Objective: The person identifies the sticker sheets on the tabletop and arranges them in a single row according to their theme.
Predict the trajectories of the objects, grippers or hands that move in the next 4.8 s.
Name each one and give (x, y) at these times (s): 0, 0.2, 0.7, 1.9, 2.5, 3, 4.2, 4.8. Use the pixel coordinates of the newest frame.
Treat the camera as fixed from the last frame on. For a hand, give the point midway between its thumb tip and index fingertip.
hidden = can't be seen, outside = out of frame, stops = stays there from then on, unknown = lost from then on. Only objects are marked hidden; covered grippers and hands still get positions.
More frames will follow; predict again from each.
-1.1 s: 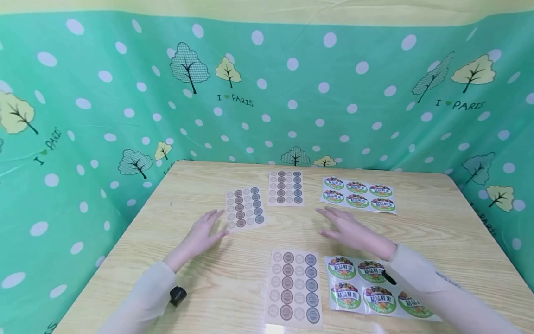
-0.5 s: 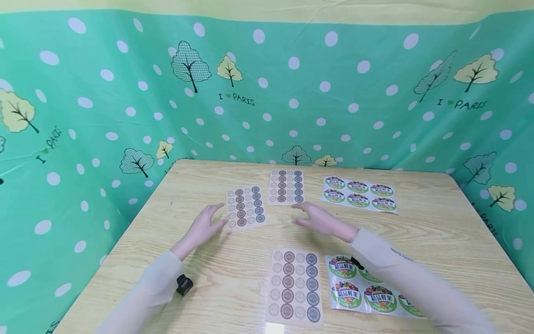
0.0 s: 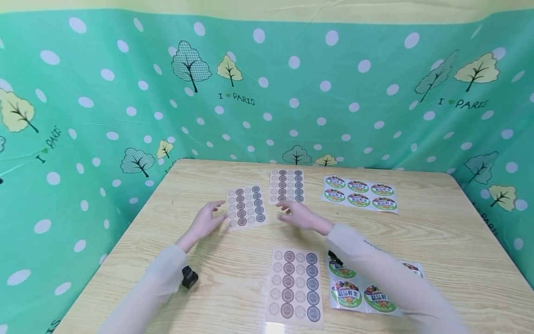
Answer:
beige sheet of round stickers: (246, 207) (246, 207) (246, 207) (246, 207) (246, 206) (246, 206) (241, 212) (234, 214)
left hand: (221, 208) (221, 207) (222, 205) (226, 210) (224, 206) (220, 203) (217, 209) (209, 211)
right hand: (273, 212) (269, 211) (262, 209) (255, 208) (255, 209) (256, 208) (260, 207) (253, 211)

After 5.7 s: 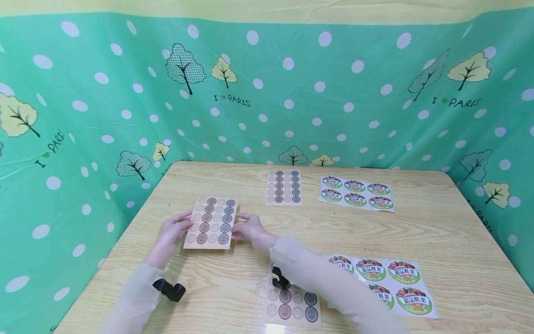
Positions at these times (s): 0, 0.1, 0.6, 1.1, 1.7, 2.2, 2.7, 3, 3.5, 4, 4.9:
beige sheet of round stickers: (212, 222) (210, 223) (202, 225) (196, 227) (191, 226) stops
left hand: (187, 218) (186, 219) (177, 221) (171, 223) (166, 224) (166, 223) (167, 224) (168, 225) (168, 228) (170, 225) (207, 224)
right hand: (228, 224) (226, 225) (217, 228) (210, 229) (204, 228) (206, 229) (206, 230) (206, 229) (206, 230) (207, 235) (243, 237)

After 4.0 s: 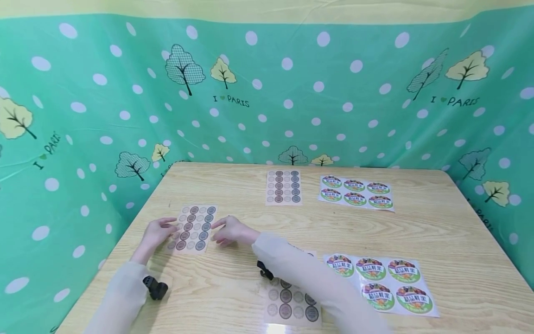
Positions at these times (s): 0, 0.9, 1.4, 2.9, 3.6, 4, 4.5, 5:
left hand: (170, 226) (208, 225) (226, 229) (269, 253) (273, 256) (273, 258) stops
right hand: (207, 236) (243, 237) (264, 238) (302, 256) (306, 260) stops

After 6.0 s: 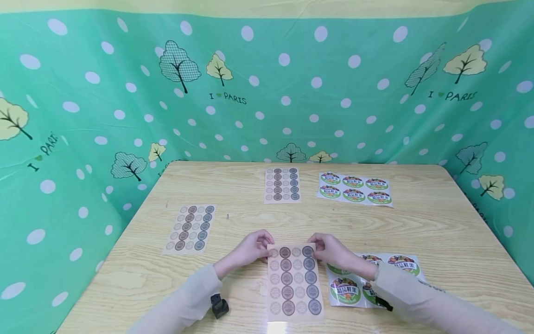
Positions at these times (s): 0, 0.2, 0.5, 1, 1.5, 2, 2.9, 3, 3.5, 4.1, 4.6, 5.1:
beige sheet of round stickers: (293, 279) (292, 278) (288, 276) (277, 268) (264, 257) (256, 248) (242, 239) (240, 237) (235, 234) (233, 232) stops
left hand: (270, 252) (269, 249) (265, 246) (255, 239) (242, 229) (234, 221) (222, 211) (221, 211) (215, 208) stops
right hand: (307, 254) (306, 250) (303, 248) (294, 242) (283, 232) (275, 226) (263, 219) (261, 218) (255, 215) stops

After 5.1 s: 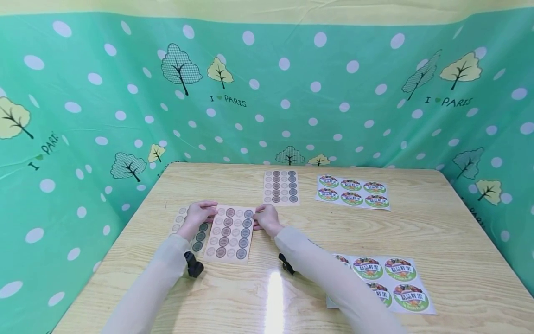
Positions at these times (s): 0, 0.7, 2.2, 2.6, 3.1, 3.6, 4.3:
left hand: (211, 208) (210, 209) (243, 197) (250, 195) (255, 191) (261, 189) (262, 188)
right hand: (250, 216) (250, 215) (285, 199) (290, 196) (294, 194) stops

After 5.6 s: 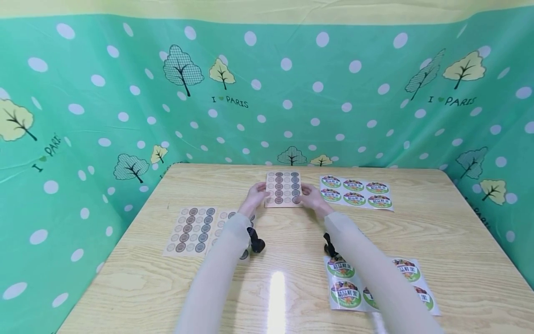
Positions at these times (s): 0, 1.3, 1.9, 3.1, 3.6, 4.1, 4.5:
beige sheet of round stickers: (284, 188) (285, 193) (287, 203) (284, 225) (280, 230) stops
left hand: (265, 188) (262, 196) (264, 206) (260, 227) (256, 232) (255, 235) (254, 237)
right hand: (296, 191) (303, 195) (306, 204) (304, 228) (300, 233) (299, 236) (298, 238)

